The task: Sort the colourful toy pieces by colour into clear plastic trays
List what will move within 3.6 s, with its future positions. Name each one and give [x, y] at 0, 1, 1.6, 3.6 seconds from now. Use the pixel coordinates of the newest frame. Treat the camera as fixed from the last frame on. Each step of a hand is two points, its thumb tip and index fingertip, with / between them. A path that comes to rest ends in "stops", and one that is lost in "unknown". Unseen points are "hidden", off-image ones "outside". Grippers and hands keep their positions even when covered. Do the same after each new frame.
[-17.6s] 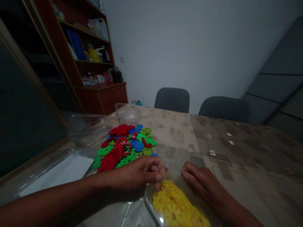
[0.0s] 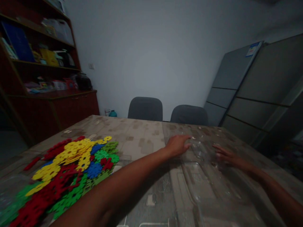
clear plastic tray: [196, 182] [187, 183] [186, 185] [188, 192]
clear plastic tray: [207, 151] [199, 152] stops
clear plastic tray: [182, 145] [176, 146] stops
left hand: [189, 146]/[191, 140] [183, 157]/[183, 152] [181, 164]/[183, 149] [186, 197]/[189, 180]
right hand: [215, 153]/[211, 147] [204, 154]/[206, 157] [215, 155]/[213, 153] [228, 200]/[215, 185]

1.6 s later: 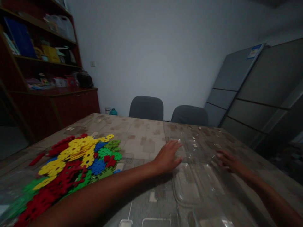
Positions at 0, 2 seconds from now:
clear plastic tray: [187, 183] [189, 189]
left hand: [183, 162]/[184, 148] [187, 194]/[190, 178]
right hand: [215, 155]/[213, 153] [228, 197]/[216, 183]

